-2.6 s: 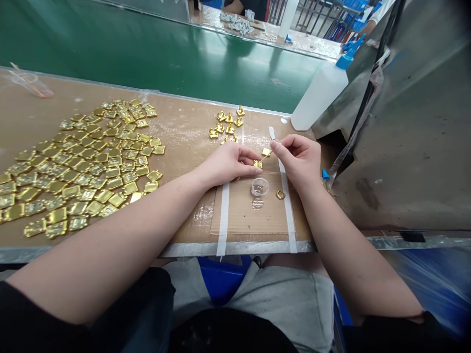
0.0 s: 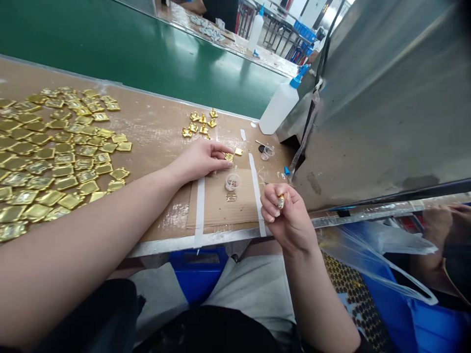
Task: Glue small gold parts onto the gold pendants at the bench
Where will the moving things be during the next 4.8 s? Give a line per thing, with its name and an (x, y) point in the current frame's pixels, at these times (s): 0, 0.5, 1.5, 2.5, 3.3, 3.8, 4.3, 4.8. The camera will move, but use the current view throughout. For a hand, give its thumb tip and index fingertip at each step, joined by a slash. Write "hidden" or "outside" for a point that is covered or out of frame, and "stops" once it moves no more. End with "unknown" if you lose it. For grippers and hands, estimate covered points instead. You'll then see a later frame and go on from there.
gold rectangular pendant: (229, 158) (229, 158) (227, 153) (227, 156) (227, 151) (229, 142) (225, 141) (212, 130)
small gold ring part: (281, 201) (276, 199) (232, 152) (226, 156) (228, 151) (227, 141) (222, 141) (210, 127)
thin wooden glue stick: (266, 183) (252, 179) (234, 174) (234, 174) (233, 175) (238, 164) stops
left hand: (236, 167)/(235, 155) (236, 167)/(235, 155) (231, 160)/(231, 155) (228, 162)/(230, 157) (231, 156)/(234, 154) (231, 143)/(230, 137) (229, 141)/(222, 135) (218, 129)/(210, 123)
right hand: (282, 195)/(276, 199) (277, 192)/(272, 193) (233, 151)/(234, 148) (228, 153)/(230, 152) (229, 153)/(232, 151) (259, 134)/(248, 138) (249, 139)/(244, 145) (245, 141)/(241, 150)

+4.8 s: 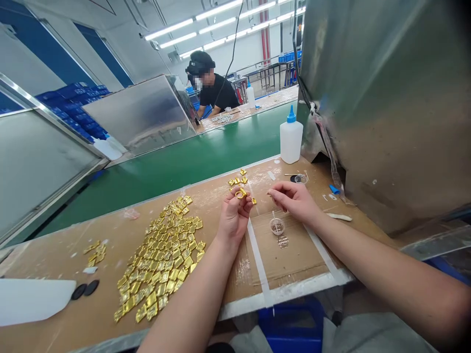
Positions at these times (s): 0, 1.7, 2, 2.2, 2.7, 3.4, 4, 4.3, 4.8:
gold rectangular pendant: (242, 194) hidden hidden (264, 200) (268, 197) (266, 203) (268, 206) stops
small gold ring part: (240, 194) hidden hidden hidden (268, 195) (266, 200) (268, 203) stops

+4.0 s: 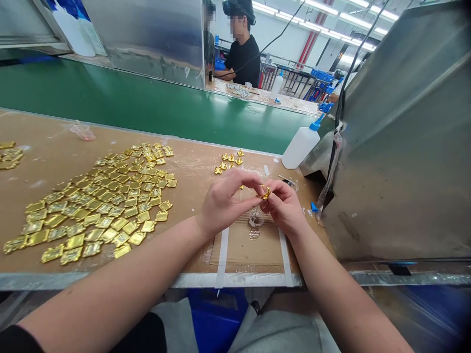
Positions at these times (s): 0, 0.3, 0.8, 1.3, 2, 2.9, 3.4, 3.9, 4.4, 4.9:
gold rectangular pendant: (265, 195) (264, 196) (264, 199) (264, 200) (264, 200) (263, 199) (263, 200) (263, 200) (262, 199) (234, 182)
small gold ring part: (266, 192) (266, 193) (265, 196) (265, 197) (265, 197) (265, 196) (265, 197) (265, 197) (264, 197) (238, 179)
left hand: (265, 196)/(263, 188) (262, 196)/(262, 192) (263, 200)/(264, 195) (263, 201)/(263, 196) (262, 200)/(262, 196) (263, 200)/(262, 196) (263, 200)/(262, 196) (263, 200)/(262, 195) (262, 200)/(262, 195) (240, 191)/(227, 175)
right hand: (268, 195)/(268, 194) (267, 195)/(266, 195) (267, 197)/(265, 196) (267, 198)/(265, 197) (266, 197)/(264, 197) (266, 197)/(263, 196) (266, 196)/(263, 196) (266, 197)/(263, 196) (265, 196)/(263, 197) (285, 176)/(274, 180)

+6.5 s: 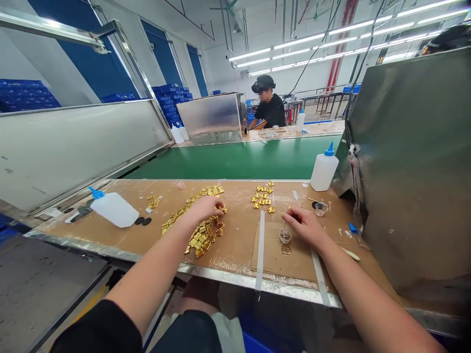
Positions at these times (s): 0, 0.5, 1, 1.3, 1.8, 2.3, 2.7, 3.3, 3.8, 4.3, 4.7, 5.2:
thin wooden glue stick: hidden (284, 230) (285, 229) (286, 226) (288, 228) (290, 212) (290, 214) (284, 228) (288, 214) (289, 215) (284, 230) hidden
gold rectangular pendant: (224, 209) (224, 208) (244, 204) (282, 199) (283, 213) (286, 218) (285, 218) (285, 219) (284, 218) (284, 219) (283, 213) (281, 205)
left hand: (223, 213)/(223, 209) (225, 212)/(224, 209) (245, 207)/(242, 207) (284, 200)/(279, 198) (287, 220)/(287, 212) (289, 225)/(290, 218) (290, 225)/(290, 218) (286, 225)/(290, 219) (289, 226)/(290, 219) (288, 226)/(290, 218) (286, 219)/(287, 211) (284, 208)/(282, 204)
right hand: (282, 214)/(291, 224) (283, 224)/(297, 232) (287, 226)/(295, 232) (284, 224)/(297, 231) (288, 216)/(302, 226) (293, 205)/(302, 219) (292, 206)/(303, 218) (285, 225)/(298, 231) (291, 206)/(301, 219) (292, 208)/(302, 219) (284, 224)/(301, 234) (296, 219)/(306, 232)

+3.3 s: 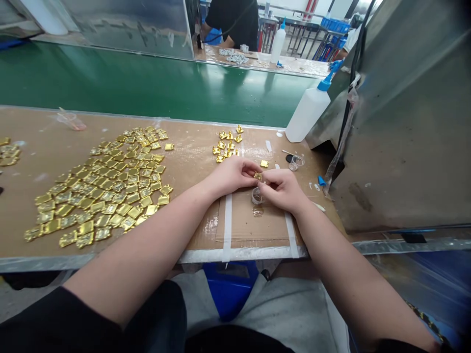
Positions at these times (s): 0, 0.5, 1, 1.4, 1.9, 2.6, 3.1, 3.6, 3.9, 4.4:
thin wooden glue stick: (259, 188) (264, 170) (265, 171) (260, 191) hidden hidden hidden hidden hidden hidden
gold rectangular pendant: (258, 176) (257, 176) (258, 176) (257, 169) (255, 158) (257, 159) (256, 155) (254, 151) (253, 139) (242, 144)
small gold ring part: hidden hidden hidden hidden hidden hidden hidden hidden outside (280, 110)
left hand: (260, 184)/(264, 176) (263, 185)/(264, 176) (261, 184)/(263, 175) (261, 176)/(261, 166) (260, 163)/(256, 157) (270, 167)/(253, 151) unknown
right hand: (260, 184)/(276, 191) (270, 160)/(280, 176) (270, 162)/(281, 176) (260, 184)/(280, 194) (278, 178)/(285, 191) outside unknown

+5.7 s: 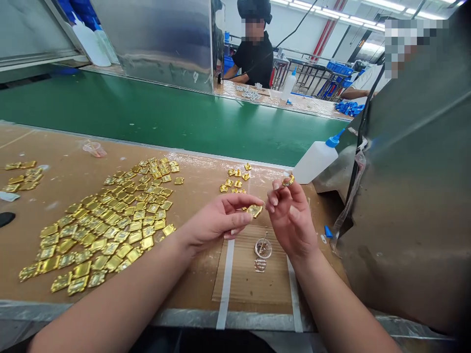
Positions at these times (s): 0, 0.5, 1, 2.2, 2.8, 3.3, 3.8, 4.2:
thin wooden glue stick: (266, 233) (260, 237) hidden hidden (264, 242) (255, 245) (253, 248) (261, 244)
gold rectangular pendant: (254, 211) (254, 223) (255, 220) (256, 216) (256, 228) (255, 227) (257, 231) (262, 223)
small gold ring part: (288, 180) (270, 194) (296, 186) (284, 186) (263, 215) (258, 220) (258, 223) (265, 216)
left hand: (257, 218)/(263, 206) (254, 233)/(265, 222) (254, 228)/(264, 218) (257, 221)/(264, 213) (258, 237)/(261, 226) (258, 235)/(264, 229) (255, 232)/(256, 236) (261, 229)/(261, 220)
right hand: (287, 207)/(284, 183) (277, 226)/(269, 194) (301, 184)/(293, 188) (291, 183)/(280, 185) (264, 221)/(259, 222) (258, 225)/(253, 227) (253, 237)/(249, 226) (261, 224)/(255, 218)

